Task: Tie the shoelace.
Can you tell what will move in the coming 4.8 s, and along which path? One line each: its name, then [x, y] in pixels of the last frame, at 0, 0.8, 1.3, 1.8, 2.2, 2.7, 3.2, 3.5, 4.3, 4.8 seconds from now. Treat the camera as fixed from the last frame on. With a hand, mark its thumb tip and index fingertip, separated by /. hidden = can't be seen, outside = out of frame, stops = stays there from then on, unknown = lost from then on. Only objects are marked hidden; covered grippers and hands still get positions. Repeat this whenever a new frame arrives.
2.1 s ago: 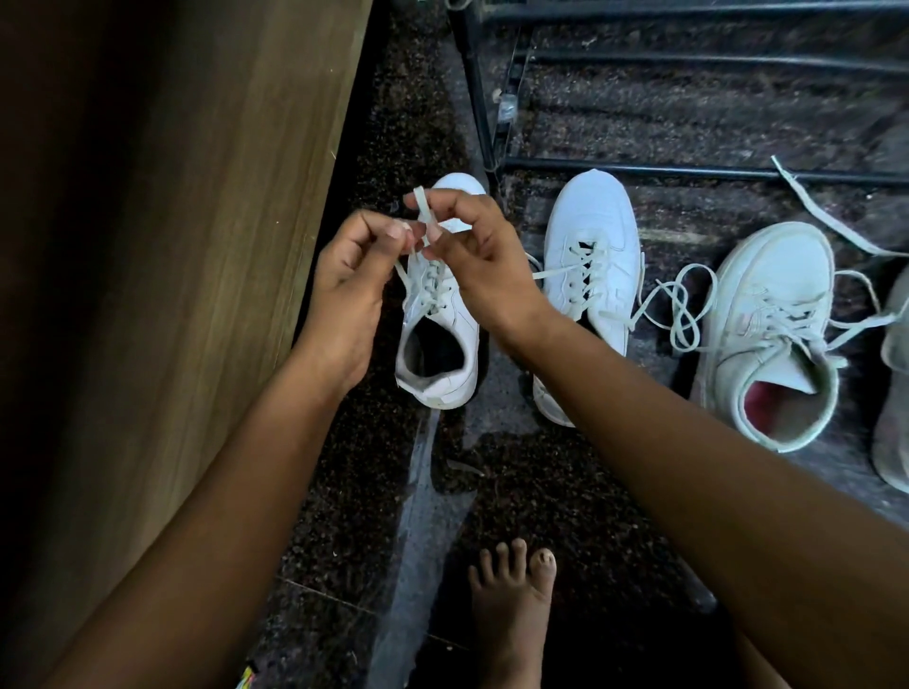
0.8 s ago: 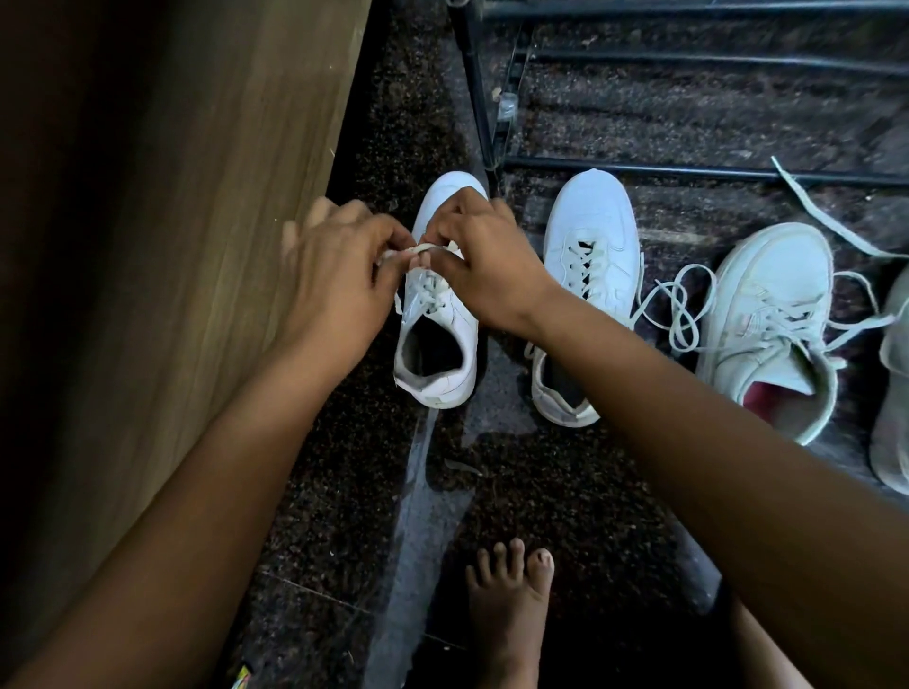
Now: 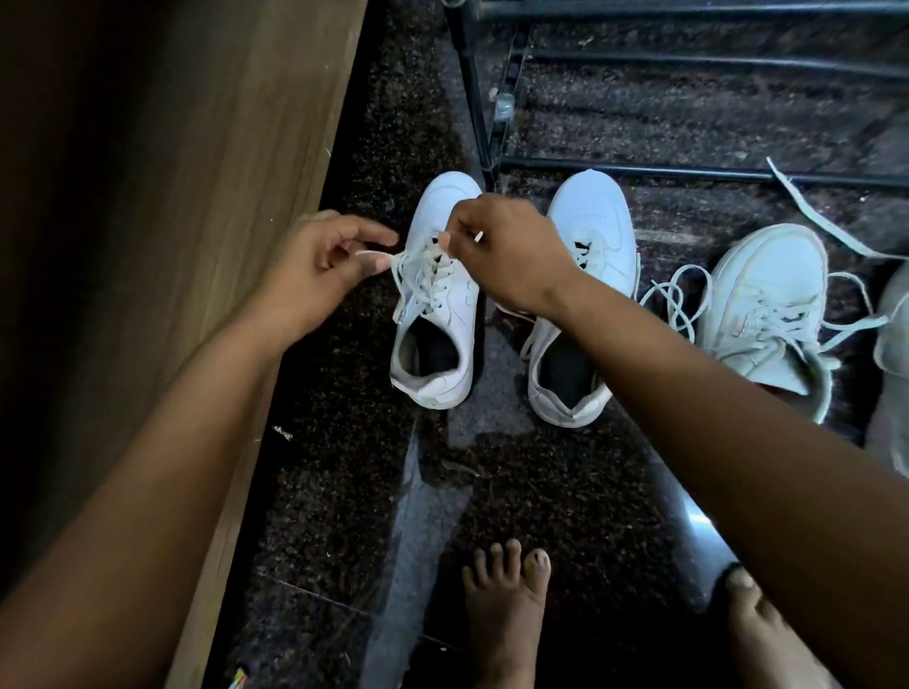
white shoelace: [418, 270] [430, 296] [428, 298] [442, 296] [549, 315] stops
white shoelace: [584, 256] [584, 256] [584, 256] [584, 256] [584, 256] [619, 287] [674, 283] [698, 276] [707, 248] [685, 229]
left hand: [394, 258]/[400, 242] [293, 273]/[286, 282] [291, 274]/[285, 283] [360, 237]/[352, 237] [510, 334]/[518, 297] [532, 328]/[533, 286] [537, 291]/[528, 311] [575, 227]/[559, 233] [549, 172]/[558, 167] unknown
right hand: [440, 228]/[445, 246] [557, 279]/[559, 270] [561, 280]/[552, 277] [539, 268]/[528, 275] [661, 308]/[647, 287] [623, 336]/[616, 291] [643, 266]/[664, 221] [616, 271]/[627, 238] [619, 249]/[607, 288] unknown

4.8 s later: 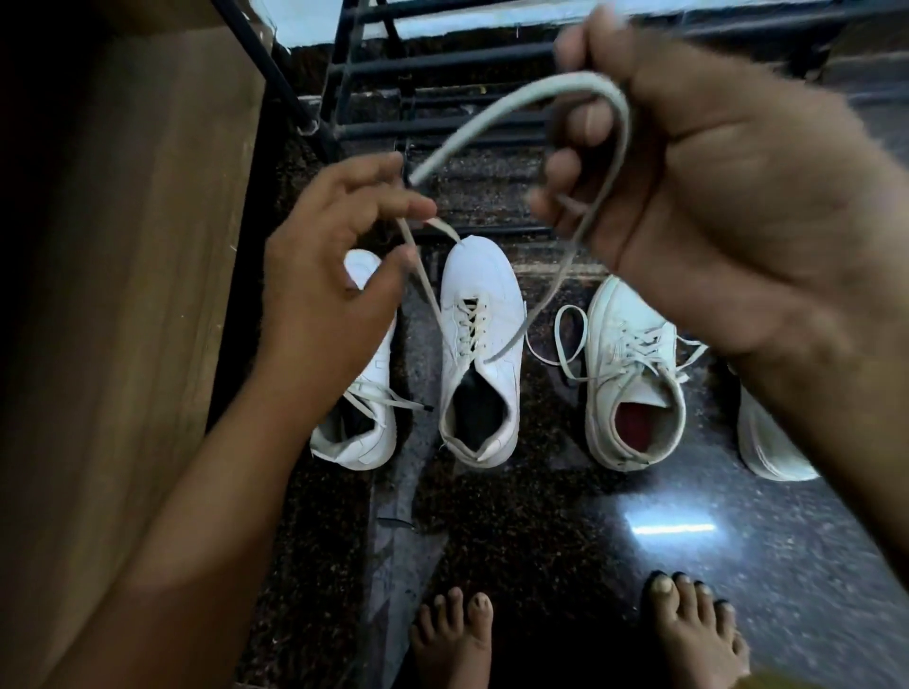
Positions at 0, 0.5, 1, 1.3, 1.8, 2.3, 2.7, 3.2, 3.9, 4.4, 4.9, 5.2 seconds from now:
white shoelace: [455, 311] [454, 297] [480, 241] [468, 201] [462, 280] [447, 304] [467, 262] [473, 313] [470, 328] [477, 335] [470, 321] [477, 336]

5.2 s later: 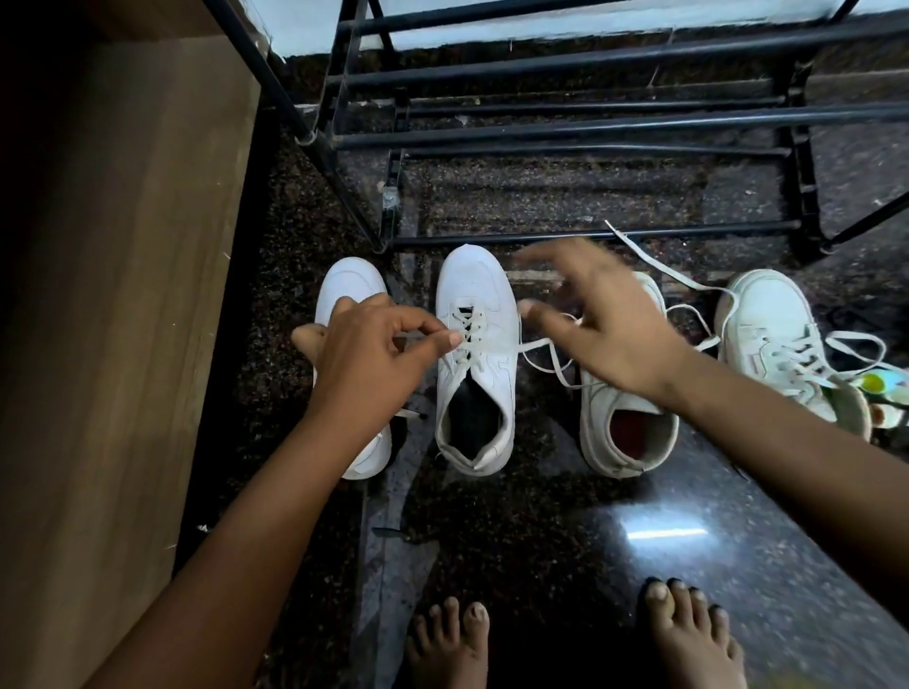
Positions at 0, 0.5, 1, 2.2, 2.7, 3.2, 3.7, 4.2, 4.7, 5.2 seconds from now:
white shoelace: [476, 345] [472, 335] [469, 367] [473, 369] [473, 358] [479, 335] [485, 339] [480, 342] [483, 349] [479, 356]
left hand: [471, 325]/[458, 337] [436, 327]/[430, 337] [353, 365]/[344, 365] [432, 370]/[441, 369] [439, 352]/[430, 373] [465, 321]/[470, 327] [493, 351]/[496, 327] [487, 347]/[463, 318] [483, 348]/[472, 337] [467, 347]/[472, 370]
right hand: [517, 303]/[518, 268] [518, 331]/[523, 337] [584, 338]/[593, 339] [523, 367]/[516, 371] [522, 322]/[525, 352] [487, 319]/[470, 312] [483, 345]/[485, 327] [484, 350]/[479, 309] [481, 351]/[473, 352] [505, 344]/[511, 343]

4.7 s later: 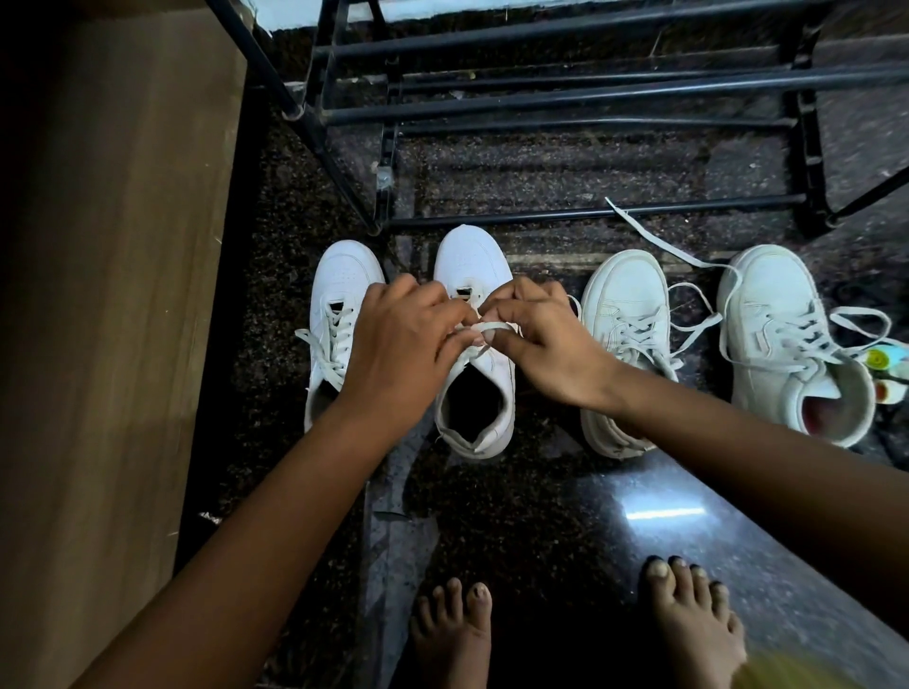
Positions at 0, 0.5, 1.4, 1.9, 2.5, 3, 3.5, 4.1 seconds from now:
white shoelace: [481, 330] [477, 336] [468, 343] [465, 349] [465, 350] [464, 339] [477, 323] [477, 323]
off-white shoelace: [635, 338] [635, 338] [635, 338] [635, 338] [635, 338] [635, 338] [635, 338] [658, 344]
left hand: [481, 328]/[470, 317] [465, 328]/[470, 351] [410, 342]/[405, 341] [365, 335]/[365, 346] [354, 336]/[358, 349] [408, 336]/[402, 322] [527, 383]/[532, 355] [593, 376]/[595, 343]
right hand: [479, 332]/[471, 334] [503, 323]/[510, 322] [559, 323]/[564, 342] [588, 338]/[589, 352] [592, 345]/[589, 351] [551, 365]/[557, 349] [726, 339]/[703, 311] [679, 382]/[673, 370]

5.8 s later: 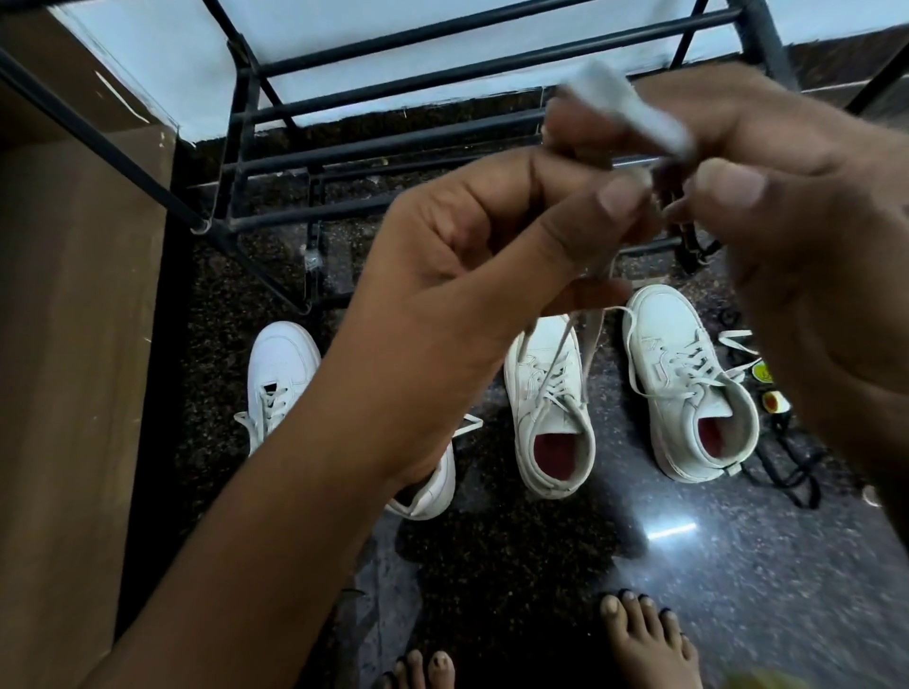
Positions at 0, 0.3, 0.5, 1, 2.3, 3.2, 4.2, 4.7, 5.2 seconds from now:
off-white shoelace: [575, 305] [584, 250] [586, 251] [557, 311] [551, 359] [563, 379] [555, 389] [577, 383] [580, 396]
left hand: [571, 229]/[593, 227] [566, 186]/[587, 196] [604, 135]/[630, 126] [527, 398]/[553, 363] [563, 299]/[584, 351] [572, 402]/[558, 369] [548, 391]/[557, 389] [555, 374]/[555, 387] [554, 378]/[556, 382]

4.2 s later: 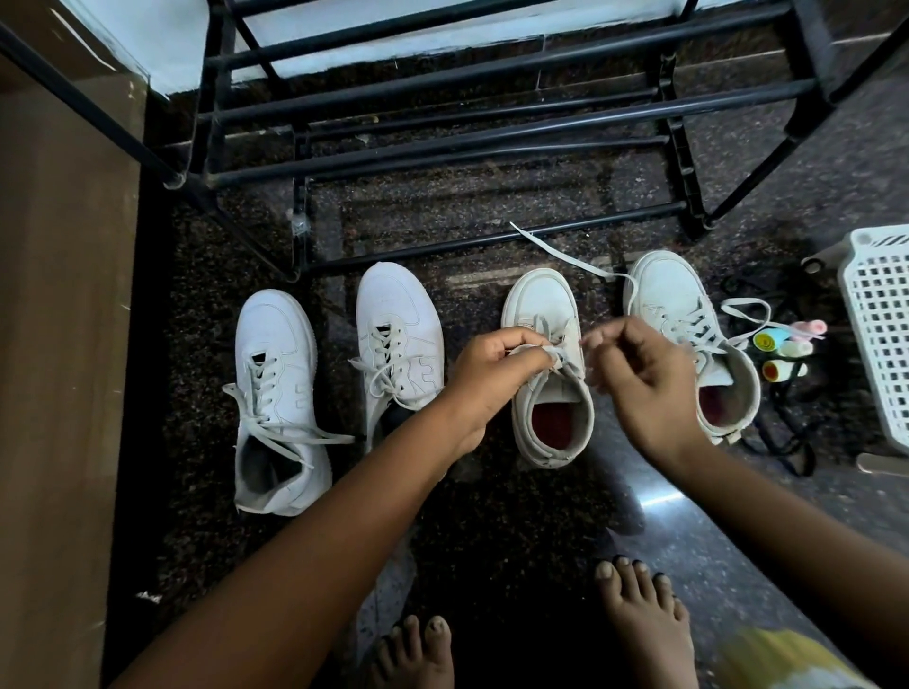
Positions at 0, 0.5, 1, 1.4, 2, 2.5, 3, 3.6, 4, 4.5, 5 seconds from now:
off-white shoelace: [555, 355] [578, 349] [581, 363] [571, 352] [555, 354] [551, 370] [550, 366] [553, 369] [554, 369] [568, 355] [590, 315]
left hand: [548, 357]/[558, 355] [556, 339]/[556, 353] [555, 343]/[557, 348] [577, 330]/[580, 335] [510, 351]/[502, 359] [467, 363]/[458, 370] [509, 392]/[516, 352] [522, 379]/[518, 370] [511, 366]/[504, 366] [529, 318]/[536, 343] [584, 320]/[590, 311]
right hand: [594, 336]/[585, 343] [623, 306]/[623, 350] [651, 291]/[649, 305] [560, 352]/[571, 328] [630, 329]/[631, 345] [655, 348]/[668, 361] [590, 382]/[578, 345] [594, 364]/[625, 393] [607, 360]/[614, 377] [649, 300]/[604, 316] [598, 317]/[581, 298]

